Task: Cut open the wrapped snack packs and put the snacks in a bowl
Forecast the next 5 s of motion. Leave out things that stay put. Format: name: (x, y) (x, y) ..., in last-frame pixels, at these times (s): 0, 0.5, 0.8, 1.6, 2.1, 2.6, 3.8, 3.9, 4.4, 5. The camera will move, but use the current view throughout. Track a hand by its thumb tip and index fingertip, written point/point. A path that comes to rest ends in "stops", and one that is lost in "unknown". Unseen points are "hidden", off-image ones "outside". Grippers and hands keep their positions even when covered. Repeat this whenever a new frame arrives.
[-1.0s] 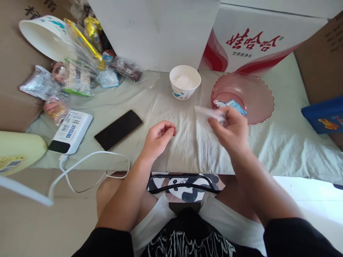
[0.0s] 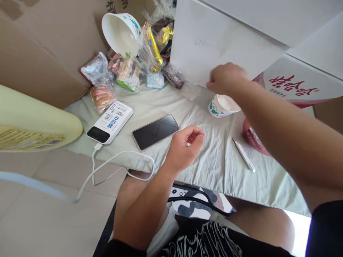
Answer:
white utility knife: (244, 155) (244, 155) (244, 155) (244, 155) (244, 155) (244, 155) (246, 152) (242, 157) (234, 155) (239, 159)
dark brown snack packets: (174, 76) (174, 79) (190, 96) (224, 146) (230, 158) (234, 159) (219, 145) (222, 146) (223, 148) (212, 132)
clear plastic wrap sheet: (178, 81) (174, 79) (190, 93) (224, 157) (227, 160) (229, 158) (216, 143) (218, 143) (219, 146) (209, 130)
left hand: (204, 137)/(203, 140) (198, 134)/(198, 137) (189, 121)/(184, 122) (227, 141)/(218, 141) (237, 159)/(223, 150) (234, 163)/(226, 150) (220, 140)/(212, 134) (223, 141)/(214, 135) (223, 141)/(217, 137) (215, 125)/(204, 125)
right hand: (198, 82)/(201, 83) (176, 90)/(177, 82) (188, 113)/(191, 106) (226, 168)/(227, 161) (227, 161)/(234, 163) (248, 162)/(239, 160) (242, 159)/(239, 152) (240, 162)/(235, 155) (231, 161)/(225, 155) (236, 164)/(228, 158)

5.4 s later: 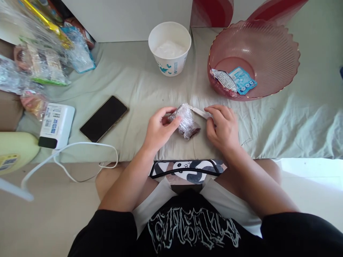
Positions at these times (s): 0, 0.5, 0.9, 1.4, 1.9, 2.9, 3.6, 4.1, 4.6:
dark brown snack packets: (185, 121) (186, 120) (179, 123) (178, 127) (179, 132) (183, 133) (186, 154) (269, 44) (236, 74)
clear plastic wrap sheet: (185, 119) (194, 123) (186, 124) (181, 127) (175, 134) (174, 136) (173, 142) (177, 143) (166, 121)
left hand: (181, 114)/(177, 110) (172, 115)/(172, 118) (151, 114)/(153, 99) (168, 132)/(168, 124) (167, 119)/(166, 127) (162, 115)/(158, 120) (161, 111)/(156, 115) (160, 114)/(157, 118) (158, 112)/(154, 121)
right hand: (209, 120)/(202, 112) (212, 127)/(210, 131) (211, 132)/(208, 122) (200, 130)/(195, 130) (191, 139)/(184, 134) (190, 148)/(185, 147) (194, 151)/(189, 152) (256, 62)/(265, 49) (238, 67)/(230, 64)

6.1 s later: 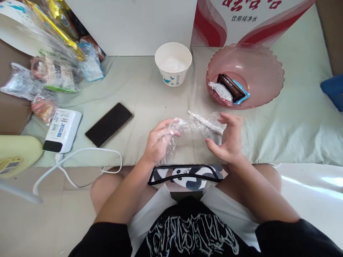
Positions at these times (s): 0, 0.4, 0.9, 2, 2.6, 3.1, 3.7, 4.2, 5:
clear plastic wrap sheet: (190, 128) (183, 139) (186, 143) (184, 130) (190, 128) (193, 125) (183, 131) (182, 147) (194, 129)
left hand: (171, 134)/(179, 137) (163, 139)/(166, 145) (155, 127)/(162, 132) (152, 109)/(149, 110) (155, 114)/(152, 114) (149, 112)/(154, 116) (155, 118)/(153, 112) (171, 133)/(172, 115) (183, 137)/(185, 128)
right hand: (204, 138)/(218, 115) (214, 132)/(222, 117) (221, 136)/(223, 139) (223, 125)/(218, 123) (233, 117)/(232, 115) (250, 108)/(235, 115) (218, 136)/(217, 119) (190, 150)/(193, 149) (200, 129)/(198, 135)

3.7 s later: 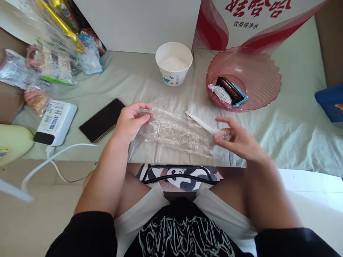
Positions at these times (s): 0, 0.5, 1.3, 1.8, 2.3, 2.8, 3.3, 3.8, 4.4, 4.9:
clear plastic wrap sheet: (180, 131) (177, 147) (190, 130) (188, 132) (192, 141) (185, 144) (184, 140) (188, 135) (184, 131) (187, 128)
left hand: (153, 117)/(151, 110) (166, 132)/(169, 114) (179, 137)/(182, 128) (177, 135)/(161, 131) (181, 136)/(178, 132) (173, 130)/(170, 131) (167, 128)/(168, 131) (178, 135)/(179, 127) (178, 128)/(179, 124) (174, 130)/(174, 123)
right hand: (214, 138)/(214, 121) (185, 150)/(188, 149) (196, 130)/(194, 136) (196, 129)/(194, 136) (199, 127)/(200, 135) (199, 124)/(201, 126) (193, 131)/(197, 128) (195, 129)/(201, 125) (196, 128)/(196, 126) (196, 130)/(202, 123)

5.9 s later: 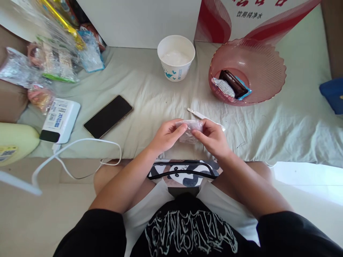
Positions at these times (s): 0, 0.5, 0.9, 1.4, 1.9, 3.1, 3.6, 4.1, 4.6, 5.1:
white utility knife: (203, 117) (203, 117) (203, 117) hidden hidden (208, 117) (218, 112) (216, 108) (222, 104) (222, 103)
clear plastic wrap sheet: (190, 130) (172, 49) hidden hidden hidden hidden hidden hidden hidden hidden
plastic-wrapped blue snack pack: (92, 54) (92, 54) (92, 54) (93, 63) hidden (176, 109) (181, 110) (194, 121) (196, 116) (185, 108)
left hand: (190, 124)/(189, 130) (160, 110)/(160, 117) (141, 112)/(144, 122) (129, 113)/(130, 120) (126, 111)/(125, 118) (177, 113)/(169, 93) (184, 118)/(177, 91) (194, 133)/(198, 111) (193, 125)/(189, 103) (187, 116)/(184, 110)
right hand: (190, 130)/(196, 131) (176, 44)/(182, 44) (164, 56)/(166, 58) (90, 67)/(94, 60) unknown

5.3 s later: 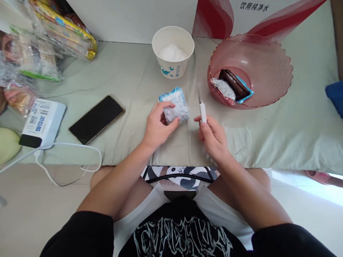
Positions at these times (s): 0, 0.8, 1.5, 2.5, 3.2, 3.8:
white utility knife: (203, 113) (187, 122) (202, 115) (207, 118) stops
plastic-wrapped blue snack pack: (174, 106) (151, 94) (177, 127) (181, 124) (180, 124) (178, 124)
left hand: (178, 118)/(174, 109) (156, 101)/(140, 95) (176, 129)/(171, 115) (165, 131)/(163, 116) (170, 143)/(168, 134) (159, 109)/(160, 115)
right hand: (199, 122)/(191, 122) (194, 128)/(188, 124) (207, 120)/(204, 113) (213, 135)/(211, 124) (196, 142)/(192, 131) (183, 135)/(179, 121)

